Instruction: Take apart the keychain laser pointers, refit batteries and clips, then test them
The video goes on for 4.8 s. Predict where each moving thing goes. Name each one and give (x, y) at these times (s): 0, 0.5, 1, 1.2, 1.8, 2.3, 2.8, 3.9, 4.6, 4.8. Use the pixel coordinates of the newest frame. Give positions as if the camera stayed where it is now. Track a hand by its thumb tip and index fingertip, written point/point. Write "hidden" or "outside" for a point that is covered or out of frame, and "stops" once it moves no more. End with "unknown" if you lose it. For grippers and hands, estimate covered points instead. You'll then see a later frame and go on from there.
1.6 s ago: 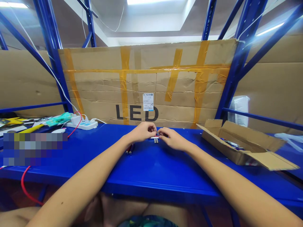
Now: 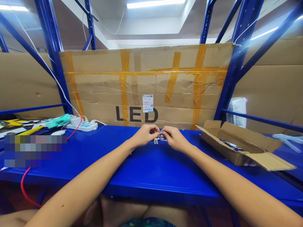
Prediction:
silver laser pointer: (160, 132) (162, 135) (161, 130) (158, 133) (151, 131) (162, 133) (159, 130) (158, 131) stops
metal keychain clip: hidden (178, 147) (178, 147) (178, 147) (172, 146) (167, 138) (164, 131) (163, 130) (162, 130) (165, 129)
left hand: (159, 134)/(160, 135) (161, 137)/(162, 138) (158, 132)/(157, 132) (153, 126)/(152, 127) (154, 127)/(155, 126) (162, 134)/(164, 134) (160, 131)/(160, 132) (162, 134)/(161, 129) (159, 135)/(158, 132) (157, 131)/(157, 130)
right hand: (163, 132)/(161, 137) (161, 134)/(169, 139) (166, 126)/(168, 133) (173, 134)/(178, 137) (171, 145)/(173, 144) (163, 136)/(167, 138) (162, 130)/(165, 132) (164, 131)/(166, 133) (163, 130)/(164, 133) (167, 126)/(166, 129)

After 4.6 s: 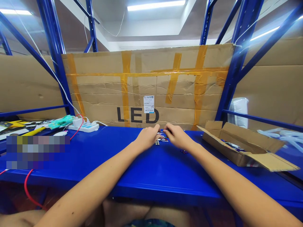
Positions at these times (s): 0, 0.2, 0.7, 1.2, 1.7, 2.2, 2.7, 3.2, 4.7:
silver laser pointer: (159, 132) (158, 130) (158, 128) (160, 130) (164, 129) stops
left hand: (161, 136)/(159, 133) (159, 132)/(158, 131) (156, 129)/(157, 126) (161, 129)/(158, 131) (141, 112)/(153, 119) (144, 114)/(154, 121) (145, 114)/(154, 121) stops

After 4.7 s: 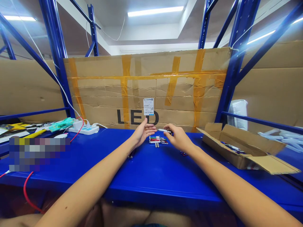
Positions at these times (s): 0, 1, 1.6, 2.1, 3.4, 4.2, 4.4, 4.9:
silver laser pointer: (164, 131) (166, 130) (166, 130) (161, 133) (155, 136) stops
left hand: (146, 117)/(155, 125) (145, 117)/(154, 125) (146, 117)/(154, 125) (159, 134)/(159, 132) (152, 136)/(153, 135) (138, 140)/(139, 139) (134, 145)/(136, 143) (136, 147)/(136, 147)
right hand: (165, 132)/(163, 131) (166, 131)/(163, 130) (166, 130)/(163, 130) (162, 135)/(160, 130) (163, 136)/(161, 137) (163, 132)/(164, 136) (156, 135)/(154, 138) (135, 154)/(133, 155)

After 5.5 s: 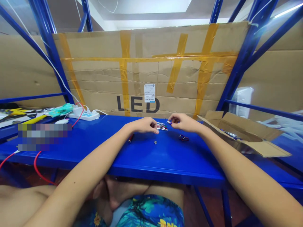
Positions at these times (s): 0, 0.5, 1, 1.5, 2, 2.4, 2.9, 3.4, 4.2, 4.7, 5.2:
blue-purple laser pointer: (169, 122) (168, 124) (167, 124) (164, 127) (165, 126) (165, 122) (164, 125) (163, 126) stops
left hand: (158, 134)/(154, 132) (157, 130)/(158, 131) (156, 132)/(157, 133) (152, 133)/(155, 134) (157, 122)/(159, 122) (160, 121)/(163, 122) (153, 133)/(155, 133) (151, 133)/(153, 133) (153, 136)/(155, 137) (154, 133)/(156, 132) (159, 127)/(161, 127)
right hand: (173, 127)/(169, 124) (170, 126)/(166, 125) (170, 126)/(166, 126) (167, 129)/(165, 129) (166, 128)/(164, 126) (162, 125)/(164, 125) (163, 127)/(161, 127) (164, 129)/(161, 130) (165, 128)/(162, 129) (165, 132)/(164, 133) (163, 131)/(162, 131)

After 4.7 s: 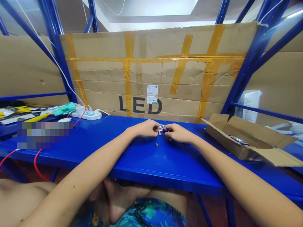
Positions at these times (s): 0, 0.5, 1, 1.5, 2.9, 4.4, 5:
blue-purple laser pointer: (164, 131) (164, 130) (165, 128) (164, 128) (167, 123) (173, 131) (172, 129)
small button battery: (157, 145) (157, 145) (157, 145) (160, 124) hidden hidden hidden
left hand: (155, 135)/(157, 134) (161, 129)/(162, 129) (154, 144)/(158, 143) (158, 126)/(160, 127) (164, 125)/(163, 126) (171, 131)/(173, 133) (167, 128)/(168, 131)
right hand: (166, 135)/(165, 135) (165, 133)/(163, 133) (166, 131)/(164, 132) (165, 130)/(163, 132) (168, 125)/(167, 124) (171, 130)/(171, 135) (170, 133)/(170, 128)

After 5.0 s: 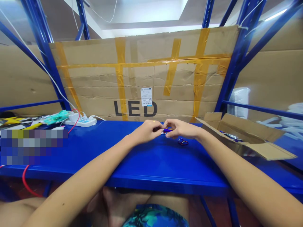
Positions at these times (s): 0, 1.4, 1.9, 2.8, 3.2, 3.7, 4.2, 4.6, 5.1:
blue-purple laser pointer: (167, 131) (147, 121) (153, 126) (155, 126) (158, 127) (158, 125) (158, 124) (159, 125) (162, 124)
metal keychain clip: (181, 142) (178, 140) (166, 131) (161, 125) (160, 125) (158, 127) (165, 122) hidden hidden
left hand: (162, 131)/(163, 133) (146, 113)/(147, 113) (159, 127)/(158, 127) (160, 127)/(159, 129) (159, 130)/(158, 126) (151, 129)/(152, 128) (158, 128)/(153, 127) (156, 127)/(155, 126) (145, 109)/(149, 112)
right hand: (165, 135)/(165, 130) (175, 140)/(179, 136) (166, 135)/(167, 136) (162, 125)/(164, 127) (162, 127)/(162, 130) (163, 129)/(160, 131) (167, 120)/(166, 124) (160, 128)/(158, 127) (162, 126)/(161, 129)

